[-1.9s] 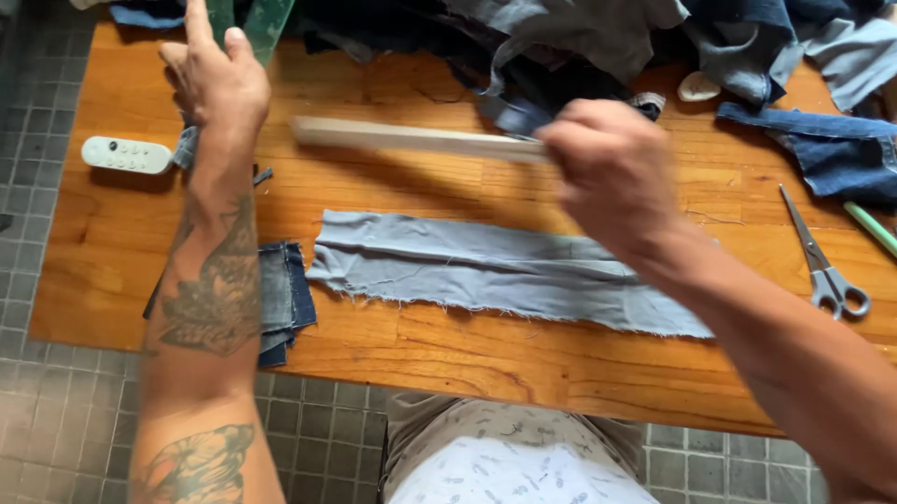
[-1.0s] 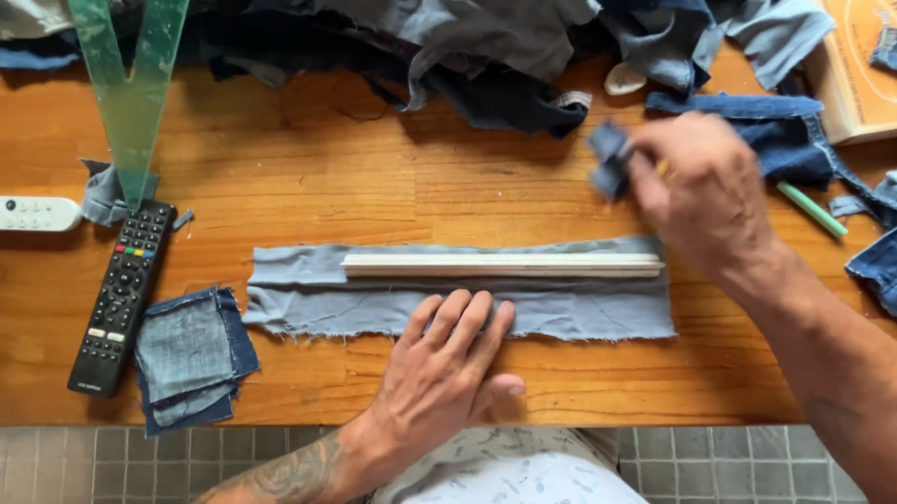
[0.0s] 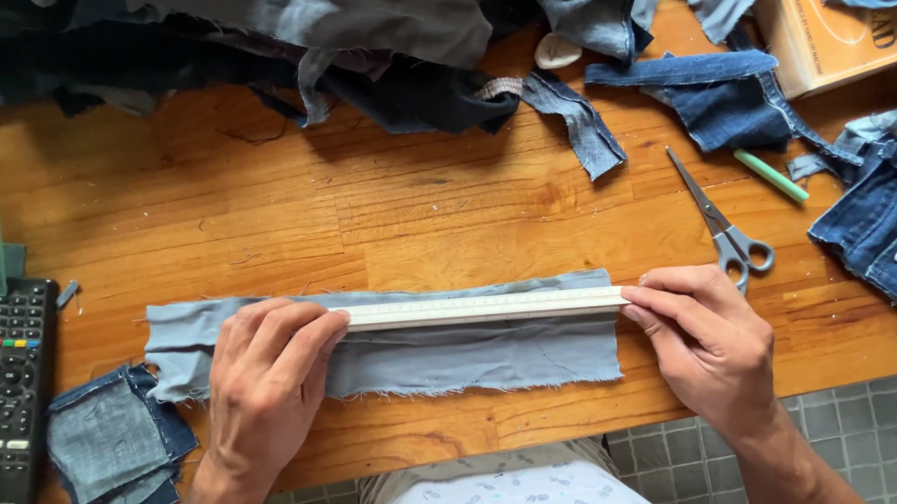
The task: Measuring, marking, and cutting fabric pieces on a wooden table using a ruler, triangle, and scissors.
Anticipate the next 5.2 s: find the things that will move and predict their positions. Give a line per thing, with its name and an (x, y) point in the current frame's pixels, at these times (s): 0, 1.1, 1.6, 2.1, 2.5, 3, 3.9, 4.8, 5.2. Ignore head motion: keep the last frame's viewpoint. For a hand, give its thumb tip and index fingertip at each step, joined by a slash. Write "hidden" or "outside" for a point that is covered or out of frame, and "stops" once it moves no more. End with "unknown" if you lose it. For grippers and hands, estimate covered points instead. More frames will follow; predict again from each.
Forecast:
white triangular scale ruler: (455, 308) (464, 312) (456, 312) (454, 313) (454, 316) (458, 315) (452, 310) (417, 316) (406, 316)
green chalk stick: (771, 175) (771, 175) (771, 175) (771, 175) (766, 167) (542, 285) (540, 277) (442, 291) (420, 298)
left hand: (334, 325)/(339, 315) (362, 328)/(378, 322) (364, 328)/(382, 321) (363, 327)/(382, 315) (363, 327)/(380, 320) (371, 328)/(379, 317) (366, 325)/(376, 313) (356, 328)/(368, 320) (349, 325)/(366, 317)
right hand: (630, 302)/(627, 290) (627, 293)/(622, 284) (626, 295)/(623, 284) (628, 302)/(626, 286) (765, 170)/(774, 162) (530, 307)/(517, 295) (527, 291)/(522, 279) (427, 308)/(419, 294) (413, 315)/(398, 296)

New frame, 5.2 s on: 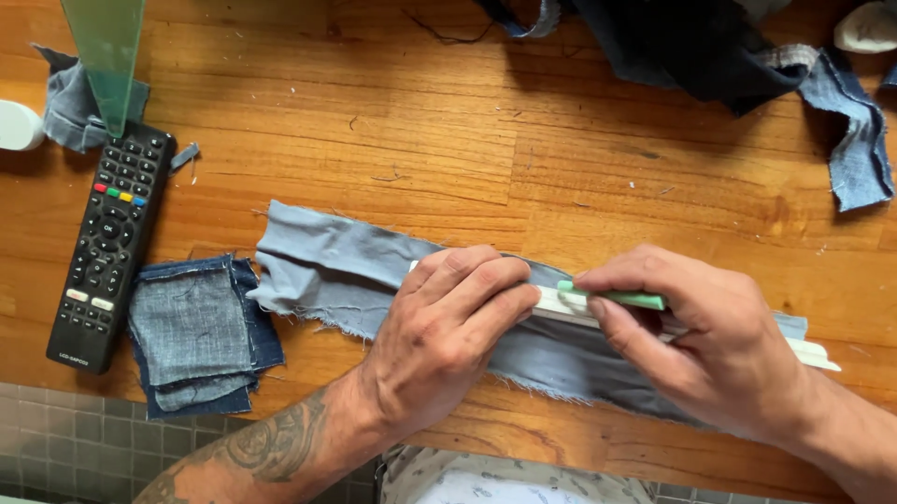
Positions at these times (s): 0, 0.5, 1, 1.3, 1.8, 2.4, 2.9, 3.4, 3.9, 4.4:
white triangular scale ruler: (596, 311) (591, 309) (598, 309) (613, 316) (606, 311) (602, 306) (605, 314) (631, 319) (712, 341) (722, 345)
light blue fabric strip: (521, 336) (521, 336) (521, 336) (521, 336) (521, 336) (521, 336) (521, 336) (535, 332) (603, 364) (600, 366)
green chalk stick: (611, 294) (598, 291) (613, 277) (694, 189) (578, 285) (565, 278) (604, 254) (681, 309) (777, 328) (770, 330)
left hand: (521, 298)/(536, 294) (522, 295)/(533, 293) (521, 298)/(536, 291) (514, 292)/(532, 296) (523, 298)/(531, 297) (520, 295)/(535, 292) (515, 297)/(535, 293) (436, 310)/(427, 233) (505, 355)/(491, 308) (519, 322)/(520, 317)
right hand: (596, 311)/(582, 283) (584, 307)/(571, 285) (600, 286)/(589, 267) (689, 190)/(686, 160) (580, 304)/(560, 243) (571, 292)/(573, 276) (607, 263)/(617, 249) (649, 363)/(655, 311) (752, 353)/(747, 332) (743, 350)/(736, 338)

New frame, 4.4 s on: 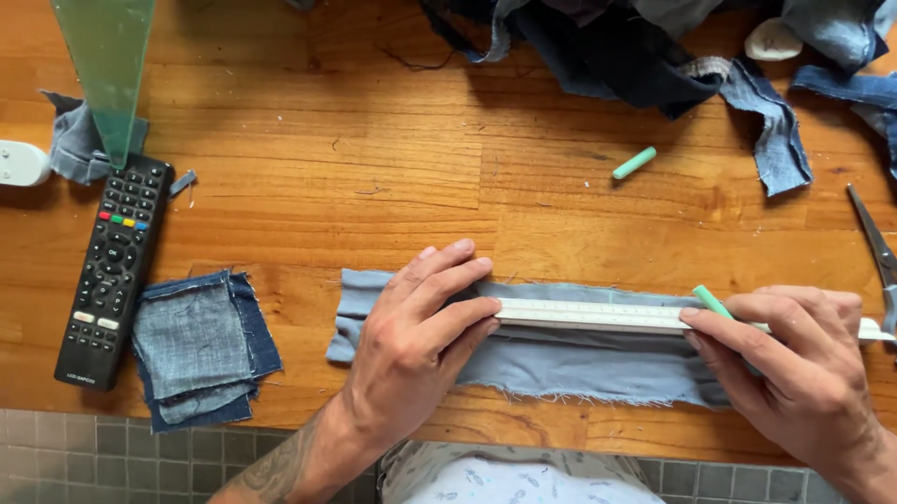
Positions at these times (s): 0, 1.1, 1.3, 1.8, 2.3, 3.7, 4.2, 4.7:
white triangular scale ruler: (673, 319) (648, 320) (648, 314) (644, 318) (676, 316) (577, 313) (569, 313) (538, 307)
green chalk stick: (712, 302) (522, 295) (504, 294) (532, 261) (633, 307) (550, 293) (540, 294) (538, 293)
left hand: (492, 313)/(493, 308) (481, 316)/(481, 308) (479, 315)/(479, 304) (478, 315)/(480, 304) (473, 436)/(461, 375) (478, 432)/(467, 381) (468, 438)/(456, 386) (374, 308)/(369, 301)
right hand: (697, 325)/(690, 314) (535, 314)/(527, 298) (514, 306)/(507, 289) (544, 277)/(543, 258) (634, 330)/(610, 312) (524, 323)/(532, 308) stops

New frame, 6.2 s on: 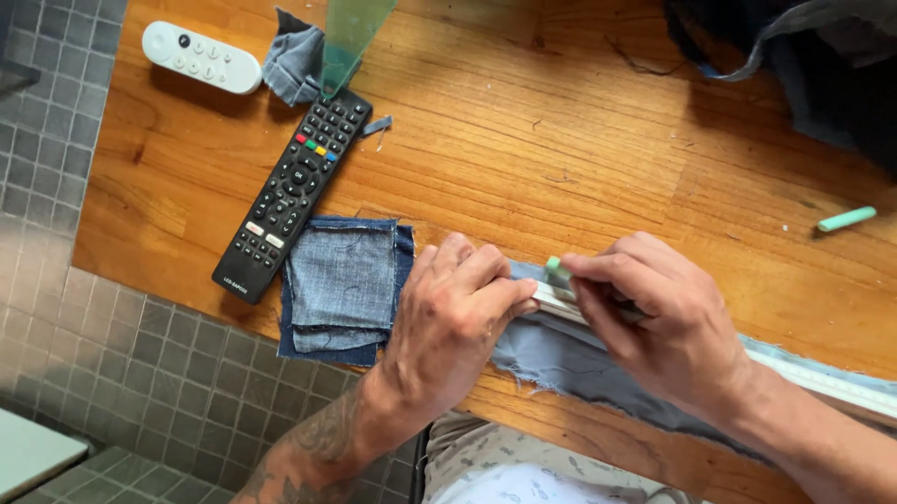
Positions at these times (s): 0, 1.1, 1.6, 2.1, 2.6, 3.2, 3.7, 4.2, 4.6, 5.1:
white triangular scale ruler: (673, 339) (803, 222) stops
green transparent set square: (353, 31) (353, 31) (353, 31) (584, 252) (797, 456) (806, 450) (756, 422) (740, 390) (745, 389) (756, 396)
green chalk stick: (559, 266) outside outside outside outside (887, 416) (867, 400) (863, 390) (867, 391) (886, 400)
left hand: (540, 292)/(520, 299) (610, 371)/(609, 303) (452, 214)/(410, 137) unknown
right hand: (575, 283)/(566, 265) (850, 315)/(884, 290) outside outside outside (834, 483)/(888, 440) (795, 465)/(869, 415) (791, 437)/(865, 398) (793, 438)/(868, 398) (798, 461)/(890, 420)

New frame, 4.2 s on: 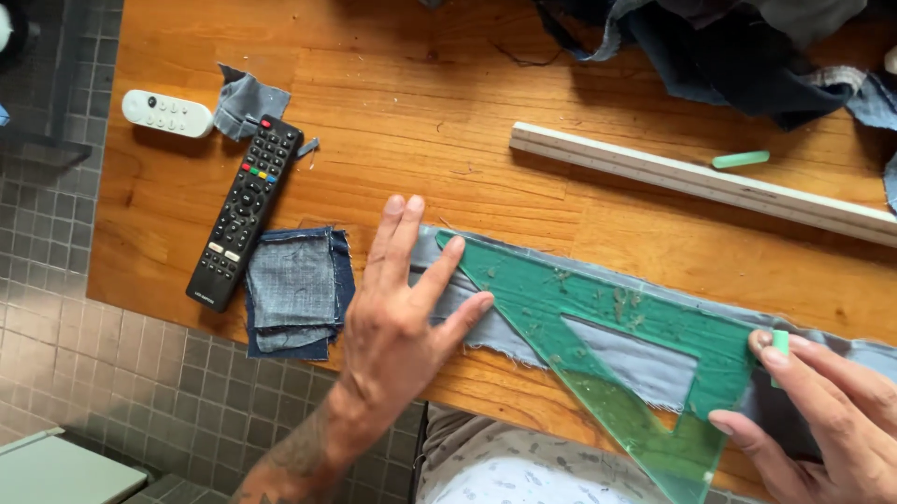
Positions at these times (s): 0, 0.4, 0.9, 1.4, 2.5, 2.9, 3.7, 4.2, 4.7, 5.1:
green transparent set square: (628, 350) (630, 349) (633, 357) (638, 355) (641, 354) (638, 351) (652, 351) (648, 350) (642, 357) (648, 347)
green chalk stick: (779, 344) (780, 345) (798, 352) (788, 354) (780, 353) (778, 352) (801, 351) (845, 360) (850, 373) (838, 326)
left hand: (491, 298)/(461, 245) (512, 311)/(459, 243) (510, 314)/(464, 250) (527, 334)/(469, 248) (526, 339)/(462, 249) (528, 345)/(464, 245) (727, 466)/(754, 350) (720, 465)/(750, 350) (703, 461)/(747, 348) (703, 458)/(745, 344)
right hand: (721, 401)/(777, 352) (721, 401)/(777, 351) (725, 423)/(795, 369) (709, 436)/(792, 367) (711, 428)/(781, 358) (713, 436)/(779, 361) (747, 439)/(803, 368) (857, 408)/(842, 380) (844, 402)/(827, 382) (822, 363)/(834, 335)

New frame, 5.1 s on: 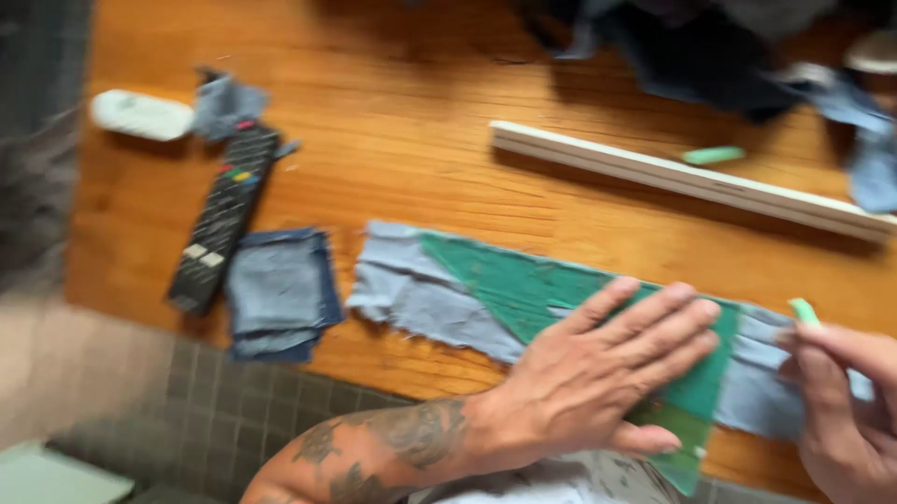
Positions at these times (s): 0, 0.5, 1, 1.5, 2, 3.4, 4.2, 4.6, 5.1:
green transparent set square: (624, 339) (606, 345) (609, 340) (607, 337) (612, 347) (603, 338) stops
green chalk stick: (805, 314) (765, 326) (762, 322) (755, 347) (766, 338) (758, 357) (754, 375) (774, 386) (745, 357)
left hand: (678, 445)/(716, 333) (647, 441)/(683, 355) (654, 444)/(683, 349) (650, 443)/(682, 351) (701, 352)/(708, 327) (713, 320)/(767, 330) (714, 320)/(767, 330) (706, 343)/(821, 353) (682, 374)/(854, 313)
right hand: (790, 349)/(801, 322) (778, 338)/(780, 324) (778, 340)/(784, 325) (767, 357)/(772, 341) (784, 355)/(787, 343) (774, 377)/(780, 364) (762, 391)/(762, 372) (790, 404)/(801, 390) (782, 381)/(761, 365)

